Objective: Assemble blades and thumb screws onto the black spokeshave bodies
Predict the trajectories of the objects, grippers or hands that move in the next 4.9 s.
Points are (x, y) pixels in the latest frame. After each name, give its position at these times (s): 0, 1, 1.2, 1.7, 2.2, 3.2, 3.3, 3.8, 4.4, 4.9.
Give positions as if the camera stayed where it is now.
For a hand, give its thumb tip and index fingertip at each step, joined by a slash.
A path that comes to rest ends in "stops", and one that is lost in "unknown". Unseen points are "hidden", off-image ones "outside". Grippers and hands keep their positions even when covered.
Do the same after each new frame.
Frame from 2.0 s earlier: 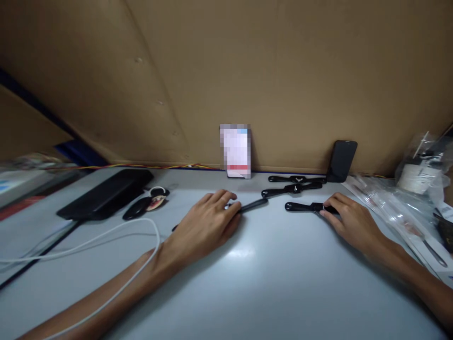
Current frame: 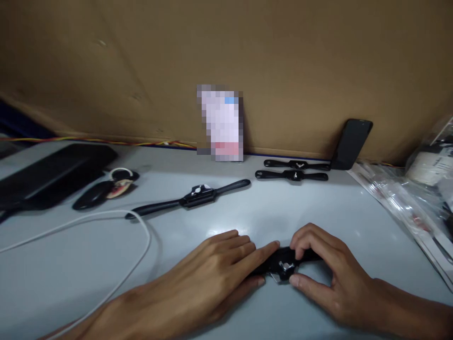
black spokeshave body: (281, 263) (283, 262) (283, 261) (282, 261) (283, 261) (279, 257) (282, 258) (272, 239) (263, 225) (249, 231)
black spokeshave body: (293, 175) (293, 175) (293, 175) (293, 175) (293, 175) (293, 175) (293, 175) (293, 175) (293, 175) (303, 180)
flat steel blade: hidden hidden hidden hidden hidden hidden hidden (270, 246) (283, 240) (283, 240)
silver thumb screw: (285, 266) (286, 263) (286, 263) (285, 264) (286, 258) (291, 267) (294, 265) (307, 253) (319, 242) (319, 242)
left hand: (262, 267)/(282, 247) (264, 272)/(278, 249) (263, 269)/(279, 248) (264, 271)/(279, 250) (263, 272)/(277, 249) (262, 266)/(267, 264) (260, 269)/(268, 266) (251, 245)/(267, 231) (237, 231)/(255, 221) (246, 253)/(266, 257)
right hand: (295, 270)/(300, 270) (305, 280)/(290, 218) (301, 272)/(285, 231) (304, 272)/(290, 244) (308, 274)/(290, 222) (301, 277)/(277, 271) (300, 281)/(279, 275) (292, 282)/(273, 259) (312, 222)/(303, 202) (323, 191)/(319, 190)

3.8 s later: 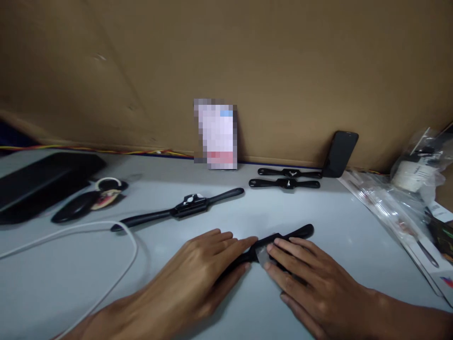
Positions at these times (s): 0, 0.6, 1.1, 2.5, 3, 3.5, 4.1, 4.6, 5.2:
black spokeshave body: (265, 247) (256, 234) (242, 240) (248, 210) stops
black spokeshave body: (286, 183) (286, 183) (296, 187) (280, 259) (284, 259) stops
flat steel blade: (263, 255) (255, 300) stops
silver thumb screw: (300, 261) (312, 249) (312, 249) hidden hidden hidden hidden hidden hidden
left hand: (244, 255)/(260, 240) (229, 240)/(248, 230) (239, 263)/(259, 266) (257, 286)/(281, 248) (259, 309)/(284, 254) (256, 310)/(284, 254) (257, 303)/(284, 254) (257, 303)/(282, 253) (253, 301)/(281, 254)
right hand: (285, 292)/(266, 269) (304, 230)/(295, 210) (315, 199)/(311, 197) (285, 269)/(274, 248) (295, 261)/(288, 262) (294, 265)/(289, 261) (304, 259)/(293, 283) (291, 261)/(284, 269) (297, 253)/(282, 261)

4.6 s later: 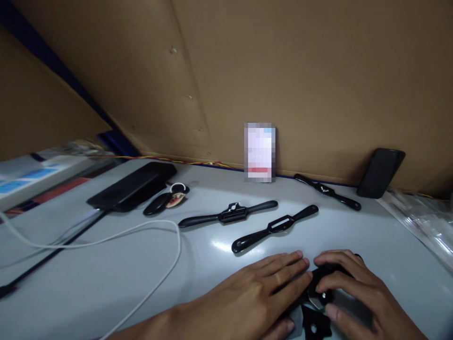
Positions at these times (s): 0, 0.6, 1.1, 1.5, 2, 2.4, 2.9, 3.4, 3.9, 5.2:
left hand: (291, 330)/(317, 278) (286, 326)/(316, 278) (289, 322)/(317, 279) (289, 320)/(316, 279) (293, 314)/(317, 277) (288, 312)/(319, 277) (288, 314)/(320, 277) (290, 317)/(318, 277) (289, 326)/(318, 278) (285, 312)/(317, 275)
right hand: (329, 290)/(320, 298) (334, 282)/(319, 288) (331, 284)/(316, 286) (333, 281)/(316, 283) (331, 283)/(315, 280) (328, 285)/(312, 286) (331, 282)/(319, 286) (320, 292)/(315, 295) (325, 284)/(325, 295) (332, 276)/(323, 284)

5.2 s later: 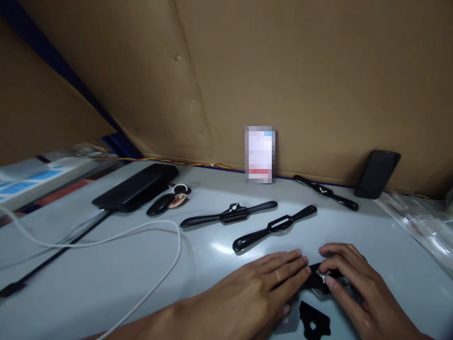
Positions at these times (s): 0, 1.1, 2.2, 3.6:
black spokeshave body: (280, 224) (280, 224) (286, 221) (323, 201)
black spokeshave body: (319, 278) (307, 251) (307, 251) (328, 213)
black spokeshave body: (324, 191) (324, 191) (382, 241) hidden
flat steel blade: (289, 319) (289, 319) (283, 282) hidden
black cap plate: (314, 321) (314, 321) (292, 322) hidden
left hand: (284, 309)/(315, 273) (274, 282)/(306, 246) (301, 312)/(302, 230) (323, 228)/(326, 218)
right hand: (330, 273)/(321, 281) (339, 266)/(320, 242) (401, 250)/(383, 239) unknown

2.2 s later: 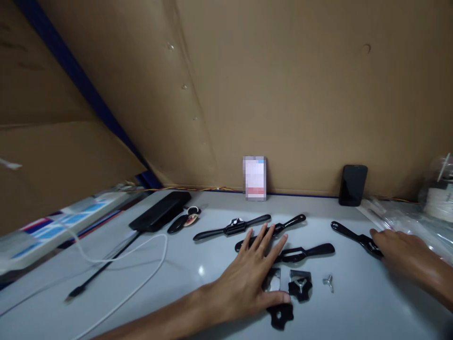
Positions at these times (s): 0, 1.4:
black spokeshave body: (276, 230) (310, 211)
black spokeshave body: (294, 254) (315, 222)
left hand: (290, 307)/(289, 237) (311, 235)/(314, 226)

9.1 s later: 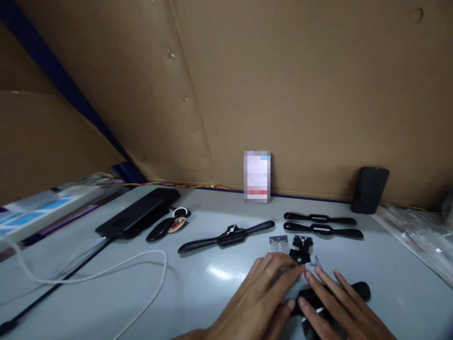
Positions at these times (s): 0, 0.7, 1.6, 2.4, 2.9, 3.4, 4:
black spokeshave: (231, 236) (234, 233) (296, 335) outside outside outside (310, 337)
black spokeshave body: (322, 297) (321, 282) (326, 256) stops
flat steel blade: hidden (314, 306) (324, 274) stops
black cap plate: (310, 330) outside (319, 292) (319, 292) (319, 292) (319, 292) hidden
left hand: (286, 295)/(309, 272) (233, 239)/(238, 235) (289, 334)/(302, 293) unknown
right hand: (323, 326)/(294, 304) (313, 332)/(298, 277) (320, 334)/(305, 334) (313, 336)/(314, 336) (334, 327)/outside outside outside

